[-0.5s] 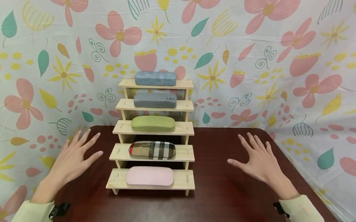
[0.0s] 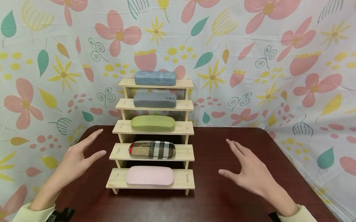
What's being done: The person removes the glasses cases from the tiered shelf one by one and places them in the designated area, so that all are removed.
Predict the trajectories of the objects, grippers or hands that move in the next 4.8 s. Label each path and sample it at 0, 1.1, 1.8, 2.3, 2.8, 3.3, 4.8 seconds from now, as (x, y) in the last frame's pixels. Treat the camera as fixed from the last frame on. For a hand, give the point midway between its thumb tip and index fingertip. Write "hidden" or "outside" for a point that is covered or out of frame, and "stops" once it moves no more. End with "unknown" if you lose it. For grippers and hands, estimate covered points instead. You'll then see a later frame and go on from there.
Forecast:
pink glasses case: (150, 176) (150, 176) (150, 176) (150, 176) (152, 177) (152, 176) (220, 148)
left hand: (111, 141) (123, 140) stops
right hand: (228, 155) (178, 179) (171, 177) (170, 176) (172, 176) (170, 177) (239, 149)

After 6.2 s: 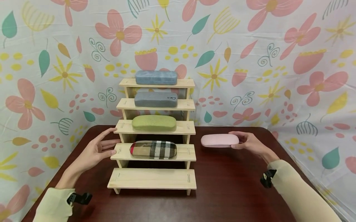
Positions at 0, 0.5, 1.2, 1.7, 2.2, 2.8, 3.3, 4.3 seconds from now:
pink glasses case: (220, 141) (219, 141) (218, 140) (218, 140) (216, 138) (215, 135) stops
right hand: (235, 139) (234, 140) (233, 139) (233, 139) (232, 136) (231, 135) (230, 135) (226, 135)

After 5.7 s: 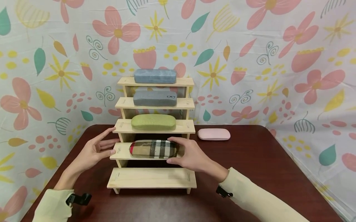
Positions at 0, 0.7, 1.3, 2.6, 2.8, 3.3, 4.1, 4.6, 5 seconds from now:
plaid glasses case: (154, 149) (154, 149) (157, 150) (162, 150) (165, 150) (175, 149) (204, 141) (226, 137) (230, 141)
right hand: (173, 150) (172, 149) (174, 150) (179, 149) (182, 149) (193, 148) (223, 141) (245, 136) (247, 140)

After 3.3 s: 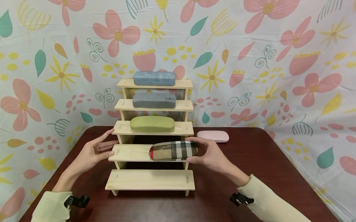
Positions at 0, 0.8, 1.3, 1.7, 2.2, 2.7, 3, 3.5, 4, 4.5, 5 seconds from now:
plaid glasses case: (174, 150) (202, 142) (225, 139) (228, 142) (223, 146) (220, 148) stops
right hand: (191, 150) (221, 142) (243, 138) (245, 142) (239, 146) (235, 147) stops

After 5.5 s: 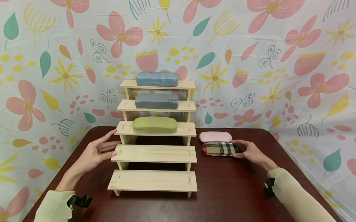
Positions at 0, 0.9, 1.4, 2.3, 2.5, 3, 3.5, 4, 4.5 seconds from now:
right hand: (237, 147) (236, 147) (238, 146) (224, 140) (217, 141) (199, 145) (189, 139) (184, 128) (179, 124)

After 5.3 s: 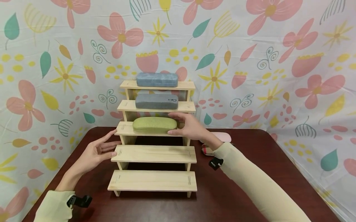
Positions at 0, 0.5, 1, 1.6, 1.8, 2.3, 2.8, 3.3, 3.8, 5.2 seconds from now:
green glasses case: (155, 125) (155, 125) (160, 127) (162, 127) (163, 127) (163, 127) (165, 127) (167, 129) (172, 130) (213, 135)
right hand: (174, 123) (172, 124) (178, 126) (179, 126) (180, 126) (179, 127) (181, 126) (183, 128) (189, 129) (231, 135)

